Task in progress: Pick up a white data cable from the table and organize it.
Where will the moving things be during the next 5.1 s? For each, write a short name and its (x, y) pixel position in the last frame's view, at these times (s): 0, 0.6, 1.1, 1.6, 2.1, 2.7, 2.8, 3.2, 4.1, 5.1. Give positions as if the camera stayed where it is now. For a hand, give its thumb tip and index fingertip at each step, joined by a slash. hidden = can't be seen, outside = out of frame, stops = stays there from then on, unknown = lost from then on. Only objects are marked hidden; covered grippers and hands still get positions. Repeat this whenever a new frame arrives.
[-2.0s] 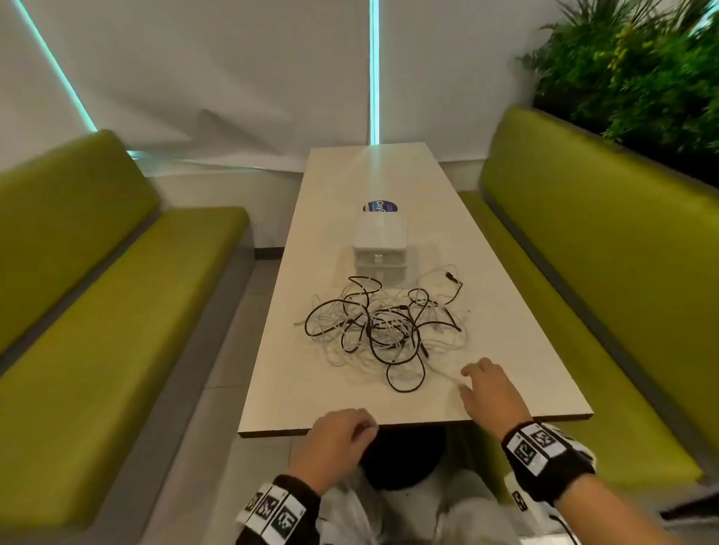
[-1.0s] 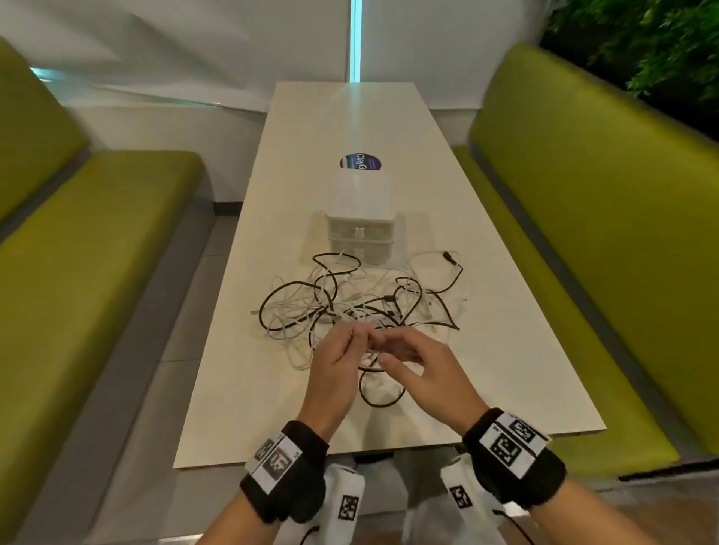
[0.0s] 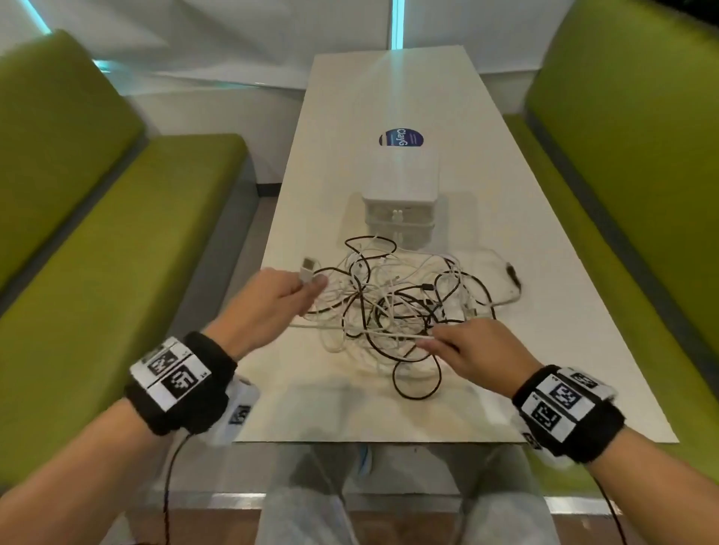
white USB data cables: (359, 326) (386, 303) (426, 327) (371, 295) (409, 313) (368, 285) (376, 289) (392, 343) (363, 322) (395, 331)
tangled black cables: (391, 306) (402, 309) (391, 297) (397, 313) (394, 322) (391, 332) (390, 333) (402, 343) stops
left hand: (326, 274)/(299, 314) (359, 272)/(361, 291) (414, 336)/(453, 296) (312, 245)/(324, 251) (405, 313)/(403, 315) (314, 239)/(333, 260) (332, 243)/(346, 267) (385, 301)/(416, 318) (305, 264)/(357, 300) (368, 266)/(396, 312)
right hand: (421, 342)/(450, 355) (427, 324)/(441, 336) (425, 336)/(425, 342) (444, 324)/(461, 344) (429, 318)/(446, 357) (430, 323)/(428, 359) (424, 332)/(422, 366) (444, 422)/(428, 430) (376, 362)/(404, 373) (407, 415)/(426, 421)

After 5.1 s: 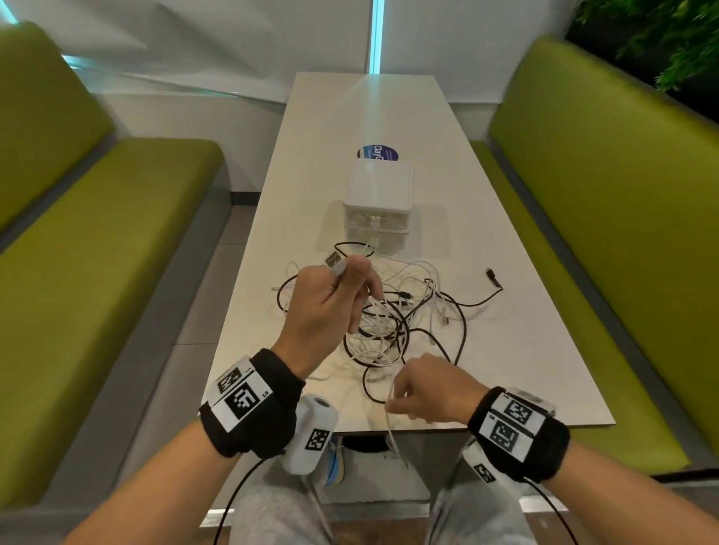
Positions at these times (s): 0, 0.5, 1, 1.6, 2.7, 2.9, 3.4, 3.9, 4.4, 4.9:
white USB data cables: (376, 320) (370, 329) (379, 316) (379, 306) (378, 284) (379, 285) (370, 288) (362, 289) (358, 290) (363, 299)
left hand: (360, 250)/(380, 296) (390, 245)/(415, 292) (400, 253)/(409, 299) (388, 259)/(402, 307) (396, 258)/(403, 238) (394, 263)/(401, 242) (378, 254)/(399, 244) (351, 237)/(401, 271) (370, 246)/(406, 289) (389, 276)/(416, 261)
right hand: (384, 404)/(401, 409) (359, 408)/(361, 419) (428, 335)/(417, 343) (456, 294)/(460, 297) (390, 266)/(380, 251) (388, 270)/(399, 260) (383, 281)/(384, 273) (364, 292)/(365, 311) (368, 302)/(361, 312) (375, 309)/(370, 320)

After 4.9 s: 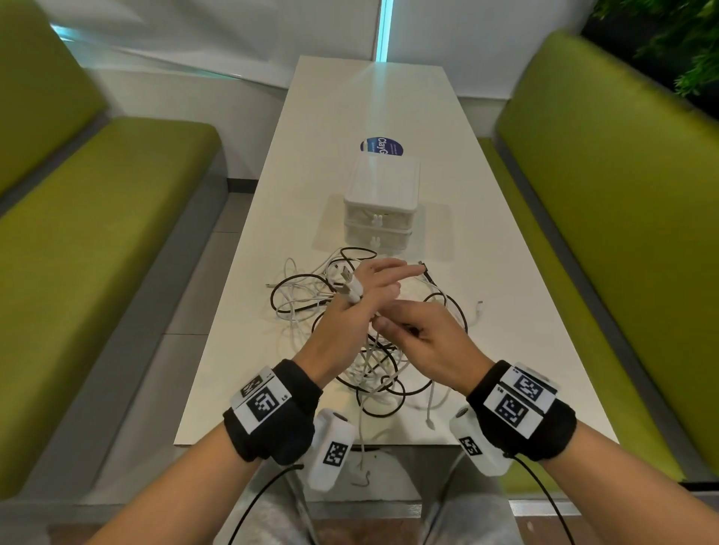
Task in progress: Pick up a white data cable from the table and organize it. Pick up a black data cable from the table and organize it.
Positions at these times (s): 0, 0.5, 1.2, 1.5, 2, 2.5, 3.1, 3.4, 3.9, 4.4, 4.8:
white USB data cables: (363, 309) (362, 310) (358, 306) (367, 287) (334, 286) (377, 286) (364, 253) (385, 213) (410, 298) (397, 235) (391, 230)
tangled black cables: (377, 348) (377, 348) (379, 343) (386, 325) (388, 318) (385, 330) (390, 327) (394, 333) (381, 329) (398, 331) (404, 329)
left hand: (393, 285)/(423, 270) (381, 269)/(418, 305) (369, 265)/(381, 307) (371, 258)/(376, 265) (323, 223)/(333, 260) (365, 290)/(379, 256) (371, 242)/(384, 256) (404, 197)/(418, 218) (399, 298)/(416, 281) (398, 225)/(417, 231) (384, 201)/(414, 205)
right hand: (375, 319)/(370, 330) (371, 319)/(375, 340) (377, 319)/(393, 319) (379, 283)/(409, 289) (395, 274)/(417, 290) (381, 287)/(388, 303) (387, 283)/(400, 299) (387, 285)/(394, 302) (393, 305)/(390, 313) (388, 276)/(391, 292) (397, 281)/(397, 290)

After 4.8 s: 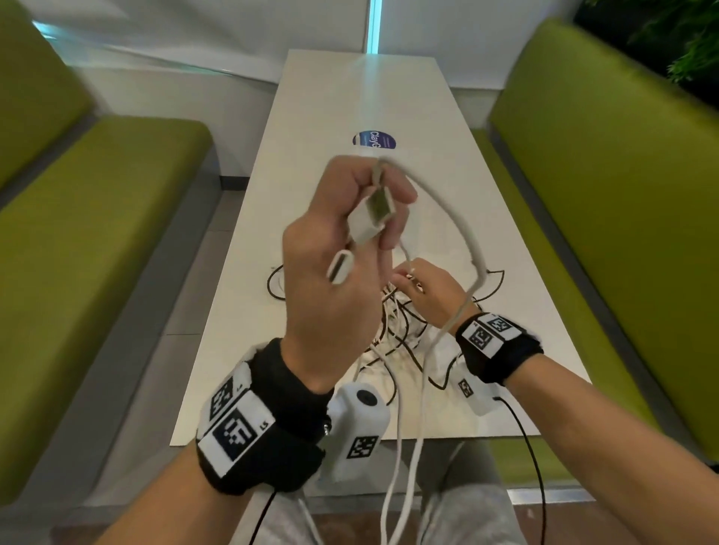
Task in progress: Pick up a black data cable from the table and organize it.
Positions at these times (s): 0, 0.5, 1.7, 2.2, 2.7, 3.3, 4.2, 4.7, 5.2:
white USB data cables: (382, 225) (373, 255) (385, 327) (378, 334) (362, 293) (338, 293) (397, 280) (390, 294) (384, 295)
tangled black cables: (399, 324) (388, 323) (378, 324) stops
left hand: (370, 195)/(399, 197) (364, 199)/(387, 208) (377, 306)/(414, 306) (357, 312)/(406, 308) (381, 271)/(393, 315) (347, 269)/(359, 307) (385, 282)/(389, 287) (380, 297)/(385, 292) (373, 295)/(373, 291)
right hand: (391, 276)/(391, 284) (396, 287)/(409, 297) (409, 382)/(391, 396) (385, 398)/(381, 418) (403, 367)/(383, 371) (362, 318)/(354, 305) (412, 267)/(400, 265) (397, 293)/(380, 288) (368, 302)/(378, 298)

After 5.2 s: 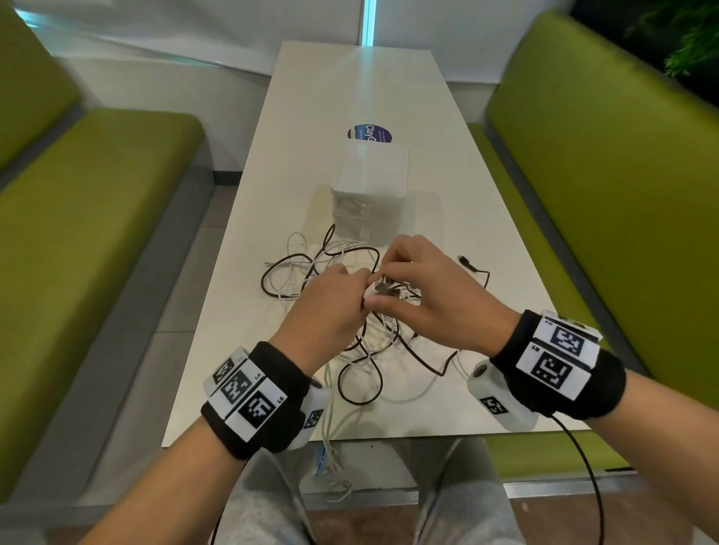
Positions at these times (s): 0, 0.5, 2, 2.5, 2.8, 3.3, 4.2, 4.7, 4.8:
white USB data cables: (380, 291) (367, 297) (302, 255) (382, 293) (358, 283) (354, 250) (341, 277) (376, 283) (382, 288)
left hand: (369, 291)/(368, 287) (365, 298)/(376, 291) (308, 222)/(322, 259) (391, 279)/(406, 254) (373, 268)/(378, 271) (366, 232)/(384, 232) (367, 228)/(362, 253) (377, 280)/(377, 253) (394, 292)/(384, 260)
right hand: (364, 299)/(374, 294) (365, 311)/(355, 287) (381, 292)/(402, 309) (391, 283)/(388, 296) (371, 285)/(375, 303) (371, 282)/(379, 297) (368, 284)/(368, 294) (376, 281)/(387, 299) (382, 298)/(377, 303)

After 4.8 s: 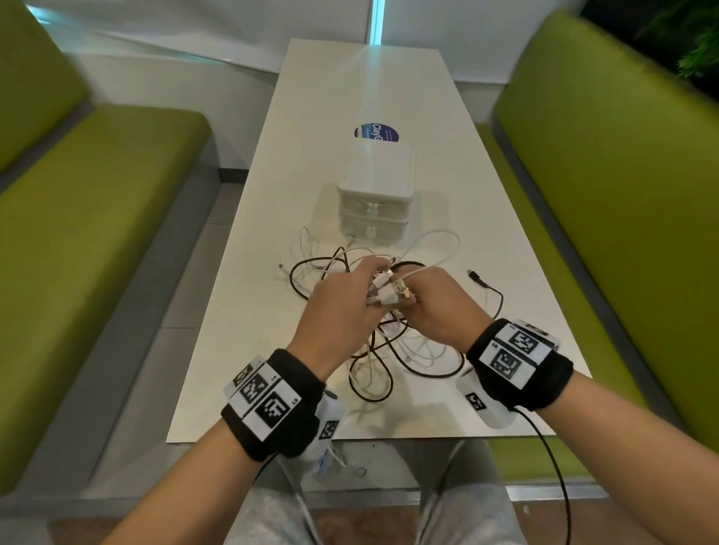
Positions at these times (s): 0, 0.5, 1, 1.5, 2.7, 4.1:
white USB data cables: (389, 288) (387, 286) (388, 295) (353, 257) (404, 303) (366, 309)
tangled black cables: (384, 328) (386, 330) (386, 333) (386, 330) (382, 333) (382, 342)
left hand: (400, 292)/(391, 260) (380, 288)/(381, 275) (396, 302)/(388, 290) (383, 261)/(368, 262) (408, 307)/(391, 322) (378, 331)/(351, 342)
right hand: (388, 298)/(383, 302) (381, 301)/(378, 298) (399, 305)/(387, 306) (379, 295)/(390, 308) (399, 300)/(388, 297) (378, 338)/(378, 345)

